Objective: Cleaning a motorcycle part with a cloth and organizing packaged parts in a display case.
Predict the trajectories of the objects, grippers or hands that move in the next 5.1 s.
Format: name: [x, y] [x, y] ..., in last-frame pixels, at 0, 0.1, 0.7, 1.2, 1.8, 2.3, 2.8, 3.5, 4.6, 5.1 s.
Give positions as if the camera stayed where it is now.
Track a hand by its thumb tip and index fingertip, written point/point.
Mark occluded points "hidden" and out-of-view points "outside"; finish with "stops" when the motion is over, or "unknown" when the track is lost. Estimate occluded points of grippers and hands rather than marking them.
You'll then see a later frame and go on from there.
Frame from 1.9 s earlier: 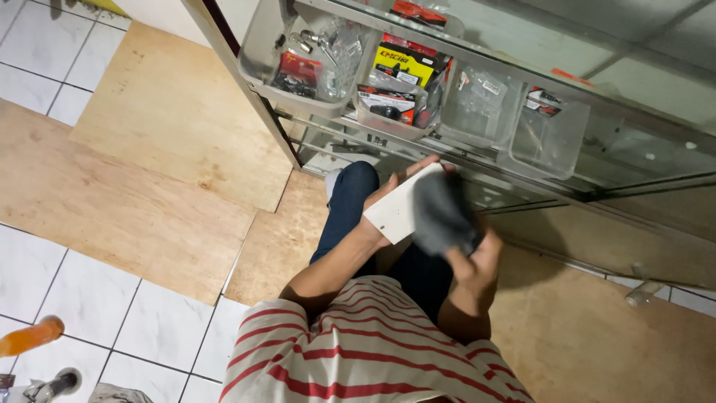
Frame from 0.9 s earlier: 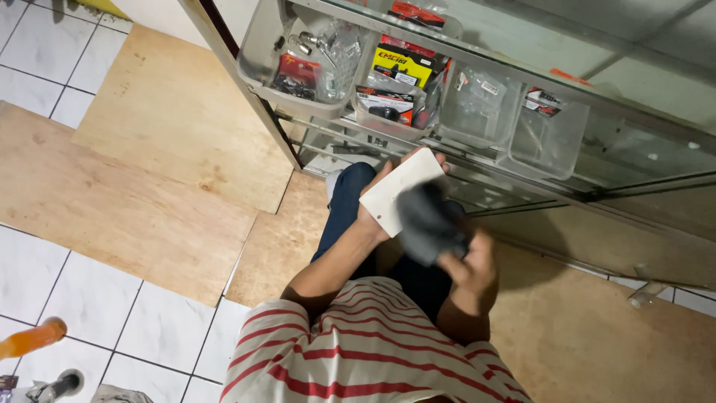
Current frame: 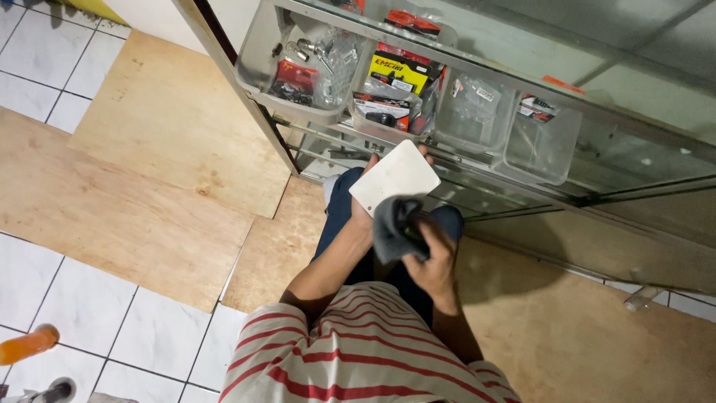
dark gray cloth: [399, 228] [389, 251] [380, 266] [404, 236] [411, 236] [412, 224] [459, 206] [410, 240] [387, 255] [408, 246]
blister pack of valve springs with white back: [395, 182] [394, 182] [393, 189] [402, 191] [409, 199] [432, 197] [409, 213] [413, 202] [412, 202] [409, 193]
left hand: [372, 155]/[414, 144] [373, 154]/[413, 143] [374, 162]/[413, 148] [383, 170]/[417, 153] [393, 175]/[429, 163] [405, 180]/[439, 168] [398, 184]/[435, 171] [399, 182]/[435, 169] [397, 177]/[434, 164] [390, 167]/[430, 156]
right hand: [407, 241]/[421, 217] [401, 256]/[406, 228] [398, 270]/[400, 242] [413, 246]/[418, 225] [426, 248]/[436, 220] [425, 241]/[436, 208] [461, 222]/[470, 206] [425, 261]/[426, 235] [396, 271]/[395, 244] [416, 267]/[413, 248]

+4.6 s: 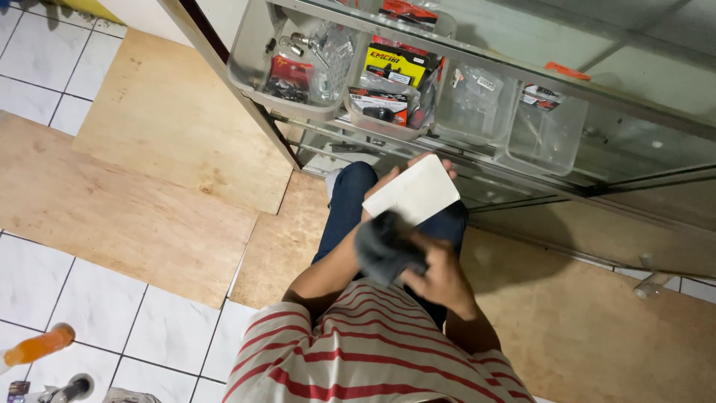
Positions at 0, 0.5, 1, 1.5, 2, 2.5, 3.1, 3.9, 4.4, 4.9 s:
dark gray cloth: [388, 249] [410, 238] [438, 219] [465, 212] [464, 213] [421, 265] [515, 192] [518, 223] [491, 216] [498, 208]
blister pack of valve springs with white back: [412, 195] [408, 186] [400, 190] [402, 202] [407, 201] [412, 186] [425, 196] [426, 183] [432, 192] [429, 193]
left hand: [396, 169]/[433, 154] [388, 159]/[429, 146] [384, 162]/[424, 146] [387, 170]/[428, 156] [395, 174]/[430, 161] [387, 167]/[419, 150] [421, 218]/[419, 191] [418, 209]/[415, 181] [424, 220]/[423, 176] [422, 218]/[421, 170]
right hand: [398, 265]/[396, 237] [419, 260]/[415, 241] [439, 238]/[436, 221] [466, 231]/[468, 214] [455, 231]/[464, 207] [434, 278]/[438, 243] [511, 219]/[479, 198] [551, 226]/[540, 202] [502, 209]/[512, 203] [516, 209]/[518, 198]

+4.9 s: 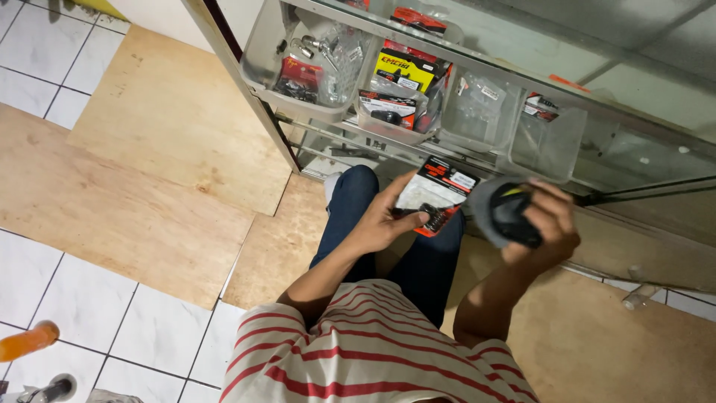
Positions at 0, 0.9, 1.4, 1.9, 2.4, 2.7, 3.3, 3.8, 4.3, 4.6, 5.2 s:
dark gray cloth: [503, 212] [501, 188] [468, 210] [463, 219] [487, 209] [441, 236] [433, 228] [431, 228] [450, 226] [435, 250] [476, 234]
blister pack of valve springs with white back: [434, 195] [438, 207] [431, 212] [427, 206] [423, 194] [402, 177] [403, 171] [408, 166] [416, 170] [412, 169] [418, 179]
left hand: [427, 219]/[427, 172] [431, 232]/[435, 183] [429, 232]/[438, 183] [429, 230]/[433, 187] [416, 218]/[412, 175] [399, 201]/[386, 160] [406, 200]/[405, 168] [416, 195]/[416, 162] [418, 202]/[421, 167] [416, 200]/[419, 163] [418, 208]/[414, 165]
right hand: [521, 213]/[524, 202] [512, 193]/[513, 181] [485, 215]/[480, 200] [480, 212]/[481, 203] [501, 219]/[508, 197] [458, 229]/[457, 220] [441, 235]/[450, 230] [439, 238]/[449, 220] [448, 230]/[468, 217] [438, 252]/[442, 237] [484, 232]/[491, 219]

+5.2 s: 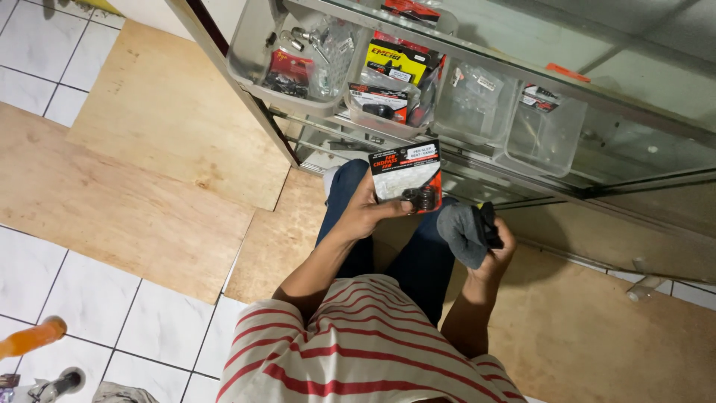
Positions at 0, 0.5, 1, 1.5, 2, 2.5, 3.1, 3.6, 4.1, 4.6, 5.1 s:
dark gray cloth: [468, 232] [465, 232] [464, 233] [469, 240] [404, 242] [432, 236] [403, 248] [425, 234] [431, 228] [438, 232] [430, 229]
blister pack of valve springs with white back: [406, 178] [411, 184] [419, 184] [421, 185] [409, 173] [410, 177] [411, 173] [409, 173] [409, 173] [420, 180] [420, 180]
left hand: [407, 208]/[402, 164] [408, 211]/[406, 160] [411, 209]/[414, 170] [413, 210]/[416, 176] [409, 202]/[402, 159] [414, 209]/[417, 170] [414, 204]/[412, 163] [416, 205]/[415, 165] [421, 205]/[415, 170] [413, 193]/[421, 176] [403, 185]/[422, 177]
right hand: [476, 230]/[483, 217] [471, 230]/[477, 220] [470, 230]/[475, 220] [477, 229]/[488, 217] [412, 239]/[417, 227] [435, 244]/[452, 227] [419, 247]/[431, 230] [420, 243]/[434, 233] [440, 237]/[449, 227] [450, 226]/[456, 237] [449, 228]/[450, 232]

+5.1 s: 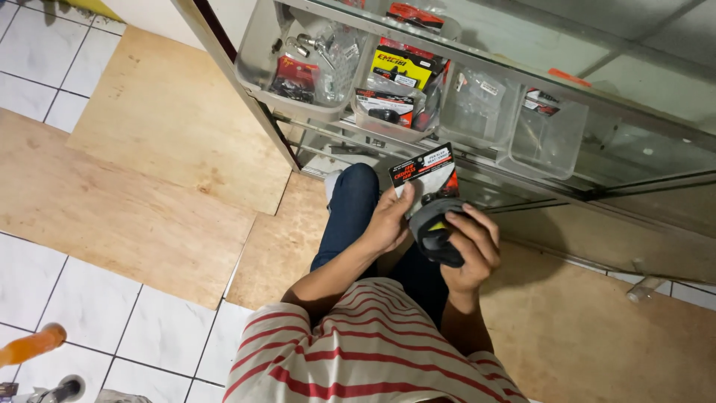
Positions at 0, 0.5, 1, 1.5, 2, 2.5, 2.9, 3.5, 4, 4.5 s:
dark gray cloth: [437, 231] [461, 217] [497, 219] [482, 235] [475, 212] [473, 230] [427, 257] [440, 249] [461, 227] [447, 217]
blister pack of valve springs with white back: [425, 181] [430, 205] [428, 203] [410, 178] [426, 181] [418, 168] [417, 166] [426, 175] [435, 205] [430, 201]
left hand: [408, 186]/[428, 178] [424, 198]/[434, 209] [414, 187]/[433, 195] [391, 162]/[412, 178] [401, 171]/[423, 166] [387, 164]/[414, 151] [387, 163]/[414, 149] [426, 198]/[427, 167] [434, 233]/[439, 182] [439, 235]/[446, 185]
right hand: [456, 230]/[458, 233] [479, 212]/[479, 207] [506, 239]/[515, 206] [480, 243]/[480, 218] [466, 224]/[486, 213] [470, 234]/[477, 222] [447, 254]/[458, 229] [462, 266]/[465, 232] [466, 223]/[474, 219] [459, 211]/[464, 204]

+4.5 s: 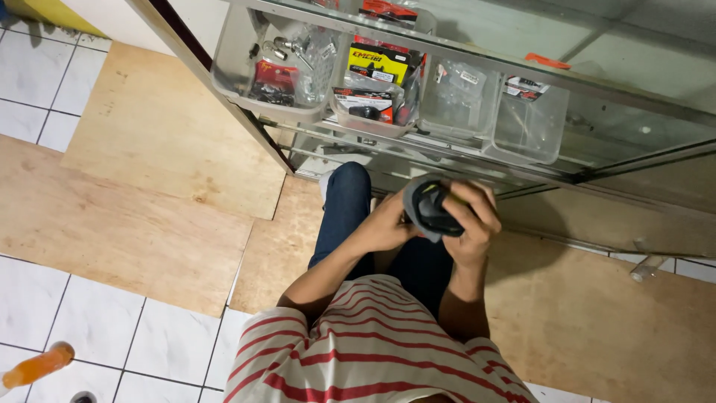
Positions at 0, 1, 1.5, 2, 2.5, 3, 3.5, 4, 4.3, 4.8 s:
dark gray cloth: [431, 208] [444, 190] [432, 194] [426, 192] [443, 228] [424, 221] stops
blister pack of valve springs with white back: [414, 193] [403, 185] [387, 179] [401, 192] [462, 203] [530, 89] [547, 74] [553, 72] hidden hidden
left hand: [427, 228]/[430, 176] [387, 173]/[417, 154] [367, 166]/[407, 147] [387, 177]/[411, 169] [443, 177]/[446, 167] [515, 93]/[539, 84] [541, 59]/[539, 44] [542, 70]/[541, 49] [562, 104]/[576, 66] [519, 128]/[537, 110]
right hand: [443, 201]/[446, 195] [435, 192]/[457, 178] [439, 197]/[444, 182] [431, 195]/[443, 181] [463, 228]/[461, 225] [429, 227]/[436, 217] stops

